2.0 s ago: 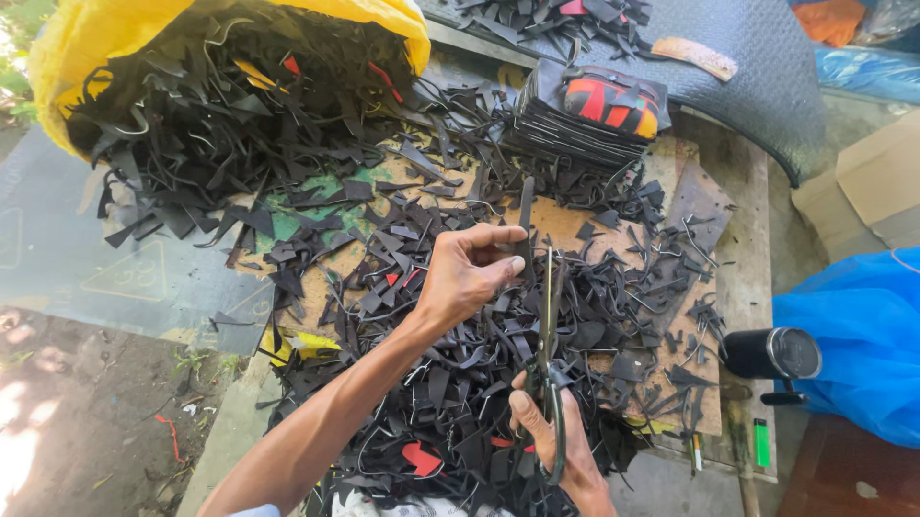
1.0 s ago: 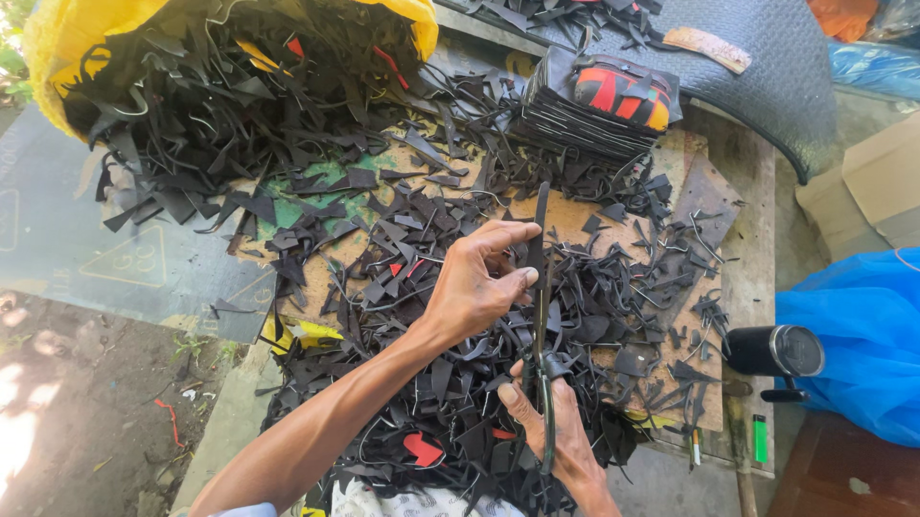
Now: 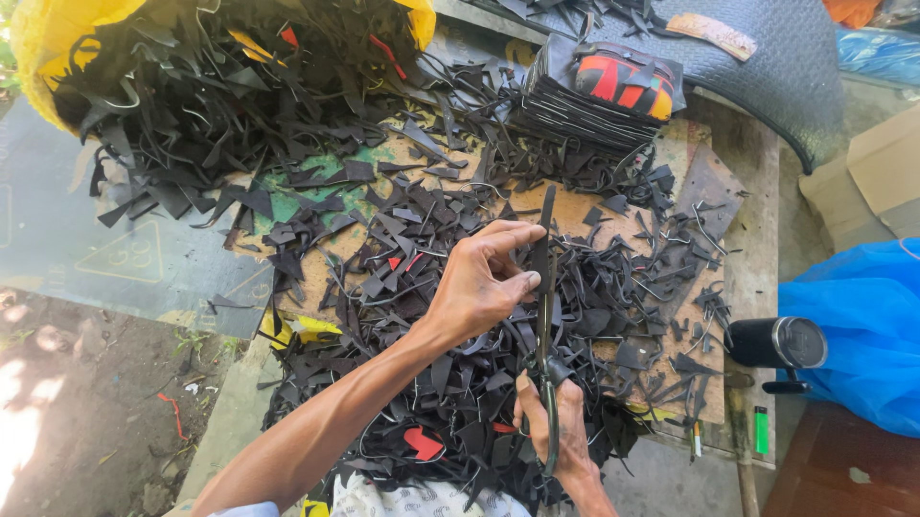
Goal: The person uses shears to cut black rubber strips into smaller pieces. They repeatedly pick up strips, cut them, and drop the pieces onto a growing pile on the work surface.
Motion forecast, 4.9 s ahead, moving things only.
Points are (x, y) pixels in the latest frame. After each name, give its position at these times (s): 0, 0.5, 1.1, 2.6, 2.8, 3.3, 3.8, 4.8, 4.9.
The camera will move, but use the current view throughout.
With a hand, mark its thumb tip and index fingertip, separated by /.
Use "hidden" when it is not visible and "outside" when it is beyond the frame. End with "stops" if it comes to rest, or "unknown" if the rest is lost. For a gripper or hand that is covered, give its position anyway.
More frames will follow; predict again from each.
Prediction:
narrow black rubber strip: (543, 238) (549, 244) (542, 249) (545, 232) (550, 235) (552, 243) (550, 243) (551, 252) (556, 266)
left hand: (531, 280)/(544, 233) (537, 288)/(549, 241) (534, 277)/(539, 243) (534, 269)/(544, 233) (539, 270)/(548, 234) (542, 276)/(551, 239) (541, 276)/(549, 240) (543, 280)/(551, 254) (548, 293)/(557, 265)
right hand: (521, 379)/(520, 390) (523, 381)/(526, 417) (522, 386)/(525, 408) (509, 401)/(517, 394) (507, 394)/(520, 388) (519, 386)/(521, 390) (531, 388)/(525, 395) (523, 383)/(525, 402) (527, 378)/(526, 394)

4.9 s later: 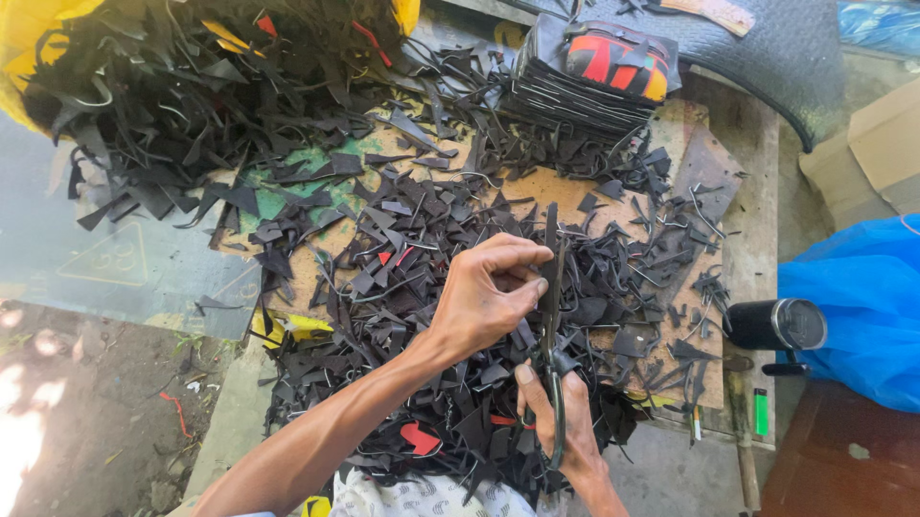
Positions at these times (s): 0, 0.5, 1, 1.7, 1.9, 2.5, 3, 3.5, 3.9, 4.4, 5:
large black-handled shears: (551, 353) (550, 354) (549, 359) (541, 361) (544, 356) (543, 359) (549, 350) (555, 354) (554, 357) (560, 356) (592, 352)
narrow black rubber strip: (549, 256) (546, 262) (546, 267) (542, 275) (549, 287) (548, 292) (542, 305) (528, 277) (518, 273) (522, 274) hidden
left hand: (542, 284)/(550, 255) (541, 278)/(548, 250) (543, 282)/(550, 253) (537, 258)/(534, 242) (546, 276)/(538, 260) (547, 275)/(531, 272) (547, 299)/(549, 274) (515, 283)/(530, 271) (512, 277)/(527, 257) (507, 280)/(510, 256) (463, 138)/(467, 109)
right hand: (523, 369)/(522, 386) (527, 375)/(522, 378) (527, 375)/(526, 398) (519, 378)/(517, 395) (521, 374)/(520, 388) (526, 377)/(524, 402) (519, 372)/(520, 388) (531, 374)/(530, 387) (533, 376)/(534, 394) (544, 373)/(544, 404) (569, 366)/(565, 396)

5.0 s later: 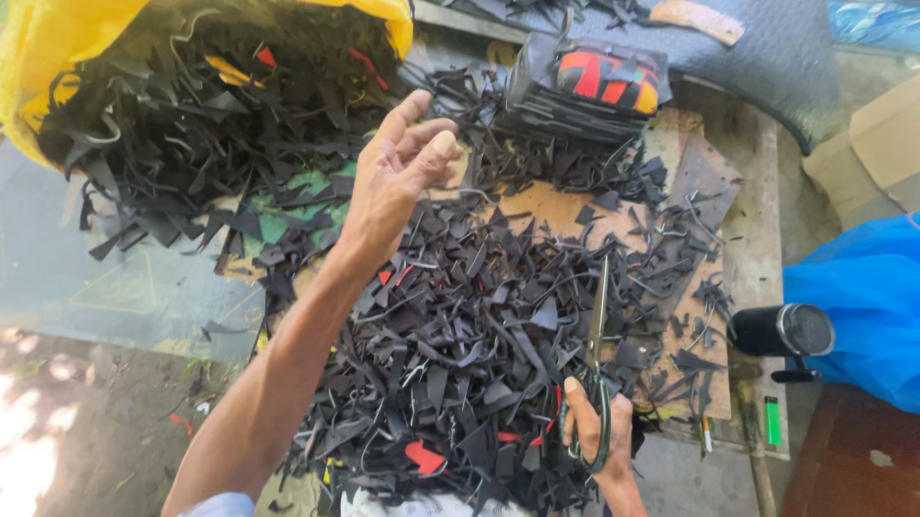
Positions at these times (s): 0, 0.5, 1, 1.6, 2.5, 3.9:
large black-handled shears: (595, 368) (637, 357) (608, 374) (604, 352) (615, 352) (568, 333)
bunch of black rubber scraps: (486, 302) (509, 301) (471, 335) (480, 293) (462, 295) (462, 295)
left hand: (457, 164)/(460, 136) (539, 320)/(533, 280) (478, 364)/(441, 277) (487, 295)/(489, 271) (373, 286)/(379, 274) (520, 299)/(529, 294)
right hand: (572, 382)/(570, 413) (609, 376)/(603, 394) (592, 385)/(598, 410) (584, 372)/(588, 396) (593, 374)/(597, 400) (531, 364)/(534, 358)

